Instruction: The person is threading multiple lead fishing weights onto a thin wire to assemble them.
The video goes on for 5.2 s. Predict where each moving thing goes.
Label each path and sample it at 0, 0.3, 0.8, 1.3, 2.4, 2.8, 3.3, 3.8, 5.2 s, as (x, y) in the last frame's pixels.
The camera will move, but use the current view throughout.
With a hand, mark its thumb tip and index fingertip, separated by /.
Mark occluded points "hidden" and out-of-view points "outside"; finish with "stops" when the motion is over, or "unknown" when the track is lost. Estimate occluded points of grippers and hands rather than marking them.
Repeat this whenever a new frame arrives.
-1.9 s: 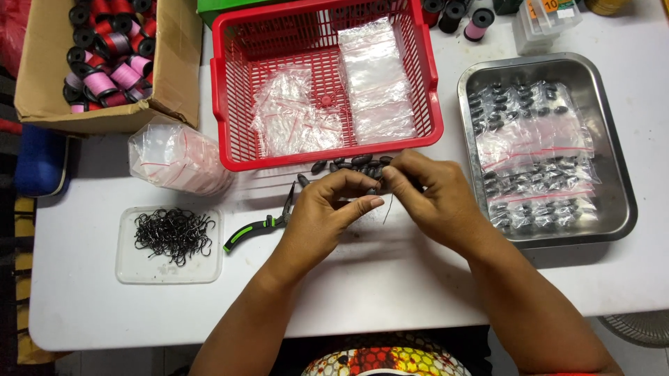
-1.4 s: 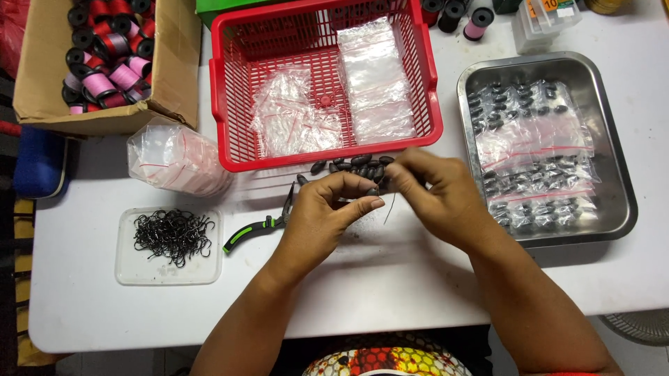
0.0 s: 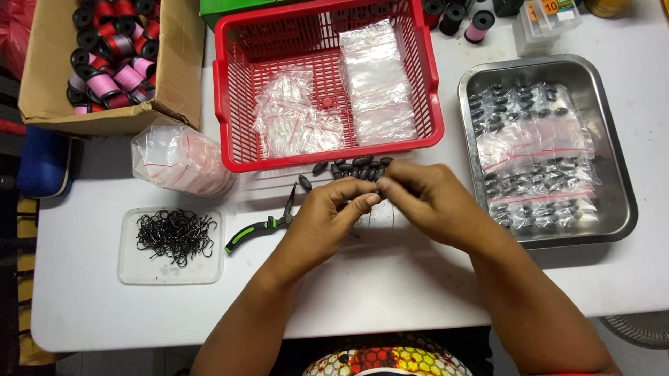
dark oval lead fishing weight: (375, 192) (380, 191) (374, 190) (374, 191) (373, 186) (375, 186) (371, 185) (370, 185) (363, 174)
thin bent wire: (393, 212) (399, 207) (389, 212) (389, 211) (430, 164) (440, 165) (427, 167) (416, 156) (409, 160)
left hand: (377, 193)/(388, 184) (384, 199)/(388, 185) (382, 196)/(379, 183) (381, 197)/(383, 186) (374, 190)/(382, 179) (375, 190)/(386, 171) (376, 192)/(375, 176) (379, 193)/(374, 179) (357, 178)/(366, 167)
right hand: (381, 177)/(387, 193) (388, 167)/(393, 184) (380, 174)/(384, 189) (383, 171)/(384, 189) (443, 140)/(432, 152) (473, 128)/(455, 151) (444, 137)/(433, 155) (436, 144)/(426, 145) (431, 155)/(422, 147)

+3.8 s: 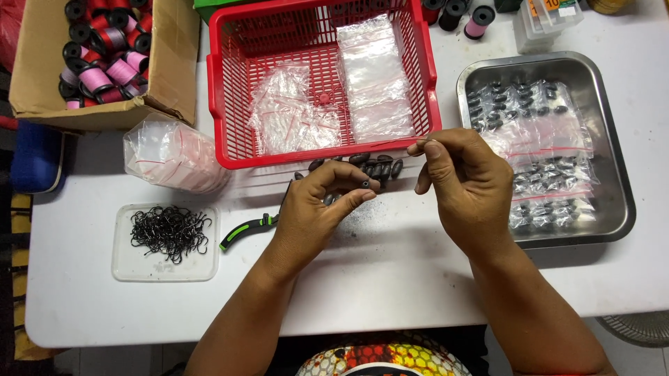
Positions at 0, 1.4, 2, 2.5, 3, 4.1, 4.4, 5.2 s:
dark oval lead fishing weight: (366, 184) (359, 172) (358, 171) (356, 172) (359, 173) (357, 172) (352, 170) (318, 161)
thin bent wire: (412, 155) (405, 158) (417, 155) (427, 149) (430, 158) (432, 160) (439, 156) hidden
left hand: (375, 192)/(369, 177) (352, 176)/(362, 165) (354, 175)/(364, 160) (358, 179)/(359, 163) (357, 180)/(361, 166) (357, 178)/(354, 164) (352, 172)/(353, 154) (311, 152)/(309, 145)
right hand: (433, 143)/(422, 144) (427, 154)/(418, 145) (444, 143)/(434, 132) (453, 133)/(447, 122) (451, 134)/(446, 124) (451, 129)/(445, 124) (461, 119)/(454, 116) (415, 116)/(412, 119)

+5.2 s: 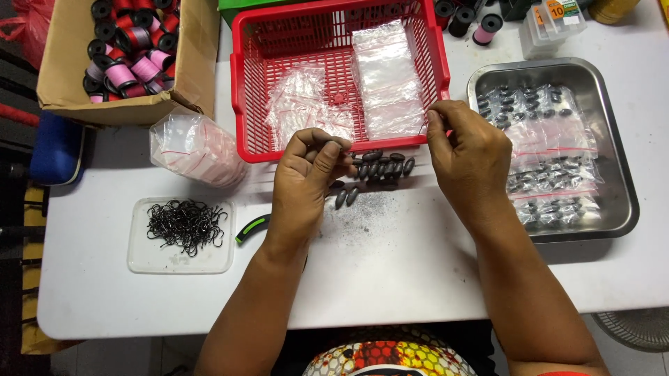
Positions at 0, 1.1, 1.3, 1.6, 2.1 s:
left hand: (334, 143)/(331, 138) (323, 141)/(333, 137) (321, 141)/(325, 135) (344, 150)/(337, 146) (373, 166)/(376, 164)
right hand: (434, 111)/(431, 114) (444, 121)/(444, 108) (456, 120)/(450, 107) (417, 153)/(410, 136) (377, 171)/(381, 161)

